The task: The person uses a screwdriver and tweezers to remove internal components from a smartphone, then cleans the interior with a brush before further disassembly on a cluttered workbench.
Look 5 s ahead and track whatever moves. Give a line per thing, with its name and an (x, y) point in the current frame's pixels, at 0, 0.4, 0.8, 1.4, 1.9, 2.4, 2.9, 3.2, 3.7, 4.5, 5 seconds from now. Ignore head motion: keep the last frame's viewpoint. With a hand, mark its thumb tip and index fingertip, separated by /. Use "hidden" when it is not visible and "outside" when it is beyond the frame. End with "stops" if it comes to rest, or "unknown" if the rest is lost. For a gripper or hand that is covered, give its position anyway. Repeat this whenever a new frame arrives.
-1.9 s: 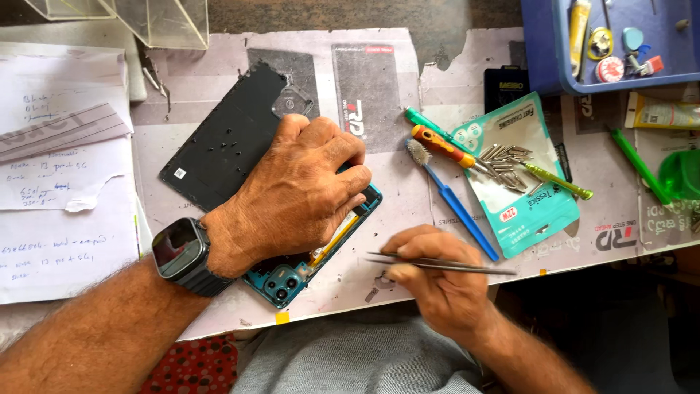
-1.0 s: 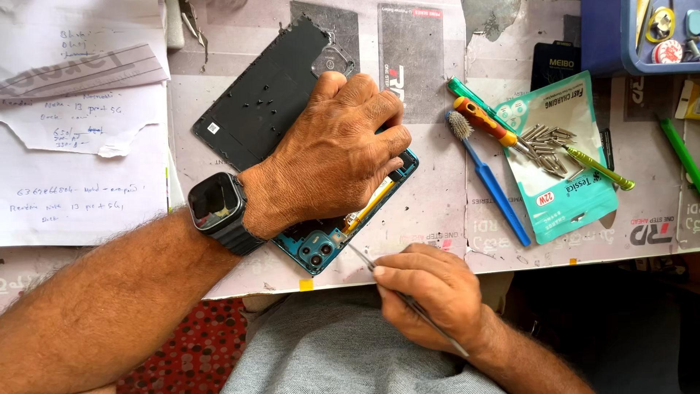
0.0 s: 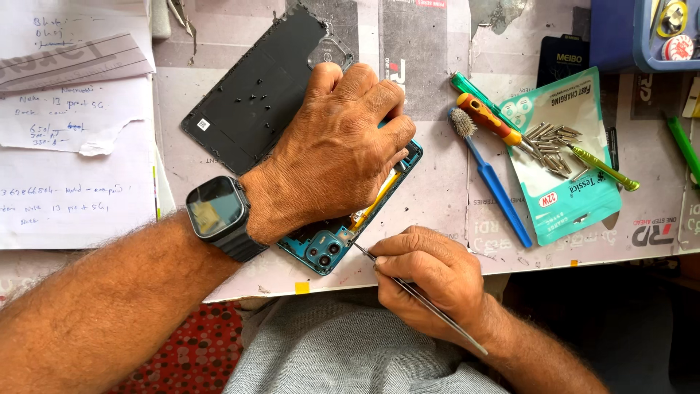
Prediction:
metal tweezers: (420, 298) (421, 296) (423, 291) (425, 284) (426, 293) (420, 288) (420, 292) (421, 288) (422, 291) (418, 291) (412, 296)

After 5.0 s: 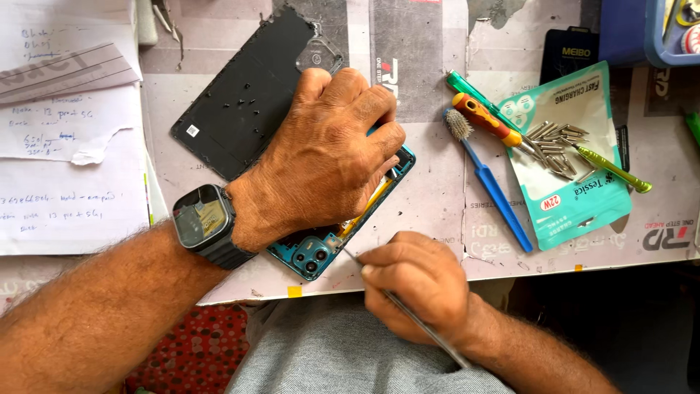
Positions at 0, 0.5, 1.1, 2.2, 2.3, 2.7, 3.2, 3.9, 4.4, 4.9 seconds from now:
metal tweezers: (405, 308) (406, 305) (416, 298) (357, 292) (349, 292) (337, 284) (426, 332) (353, 285) (344, 285) (423, 352)
left hand: (396, 166)/(393, 141) (395, 166)/(391, 140) (396, 167)/(392, 139) (391, 164)/(387, 136) (392, 163)/(386, 137) (391, 157)/(387, 133) (391, 164)/(389, 136) (388, 159)/(387, 134) stops
right hand: (369, 268)/(378, 268) (367, 270)/(373, 271) (368, 268)/(374, 266) (354, 265)/(340, 246) (362, 267)/(338, 243) (349, 270)/(343, 249) (396, 300)/(418, 301) (351, 260)/(342, 245) (359, 263)/(359, 250) (396, 312)/(406, 308)

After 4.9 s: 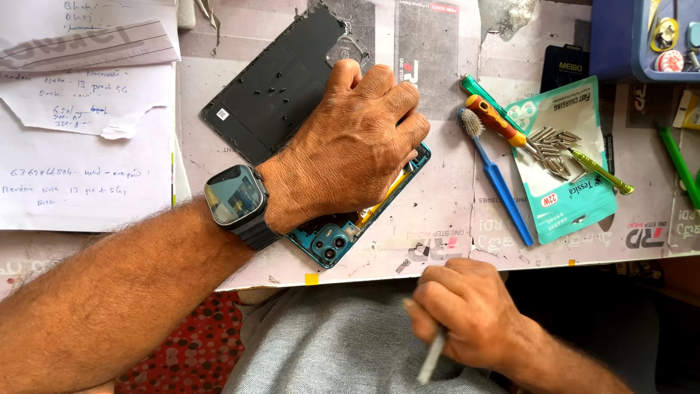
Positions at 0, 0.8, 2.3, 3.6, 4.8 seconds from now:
metal tweezers: (440, 338) (352, 283) (344, 290) (459, 248) (476, 229)
left hand: (407, 153)/(408, 133) (407, 148)/(410, 130) (406, 157)/(410, 136) (409, 167)/(414, 138) (408, 166)/(416, 136)
right hand: (410, 302)/(423, 296) (363, 264)/(358, 241) (357, 276)/(360, 256) (422, 231)/(438, 218) (433, 210)/(454, 204)

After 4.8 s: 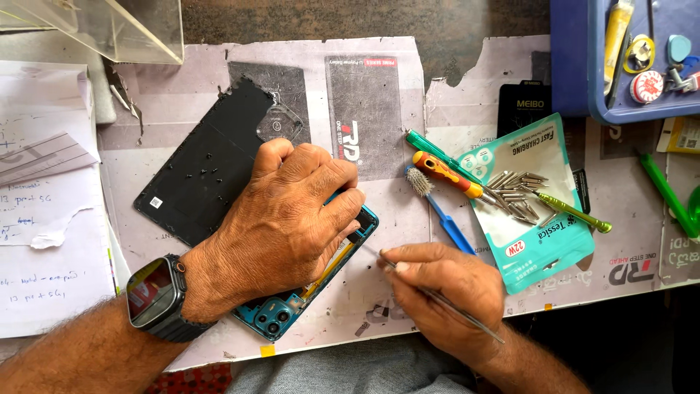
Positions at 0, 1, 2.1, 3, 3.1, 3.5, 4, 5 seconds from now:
metal tweezers: (433, 294) (434, 289) (439, 278) (440, 282) (441, 280) (428, 297) (439, 279) (483, 279)
right hand: (391, 271)/(407, 269) (393, 268)/(412, 269) (398, 262)/(411, 264) (398, 264)/(416, 267) (398, 263)/(417, 266) (391, 267)/(413, 270) (391, 264)/(413, 267) (437, 262)/(448, 256)

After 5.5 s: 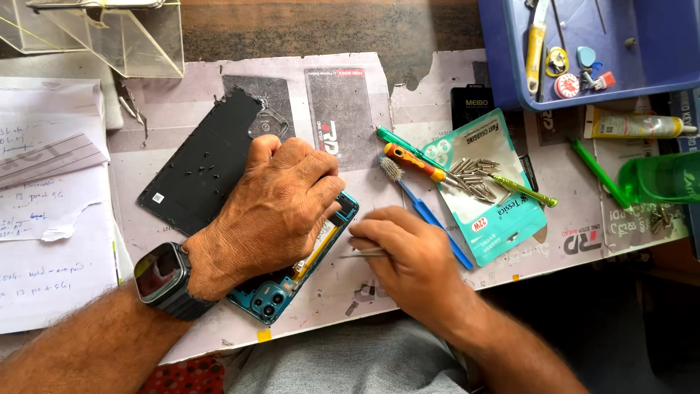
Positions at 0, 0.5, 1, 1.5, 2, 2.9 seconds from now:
metal tweezers: (383, 253) (346, 244) (398, 264) (362, 267) (384, 290) (406, 297)
left hand: (340, 211)/(342, 188) (330, 206)/(342, 183) (326, 200)/(340, 185) (327, 208)/(339, 185) (328, 189)/(335, 174) (251, 339)/(209, 291)
right hand: (359, 242)/(358, 228) (361, 235)/(360, 227) (386, 263)/(400, 253) (353, 253)/(338, 235) (348, 276)/(351, 264) (384, 300)/(364, 279)

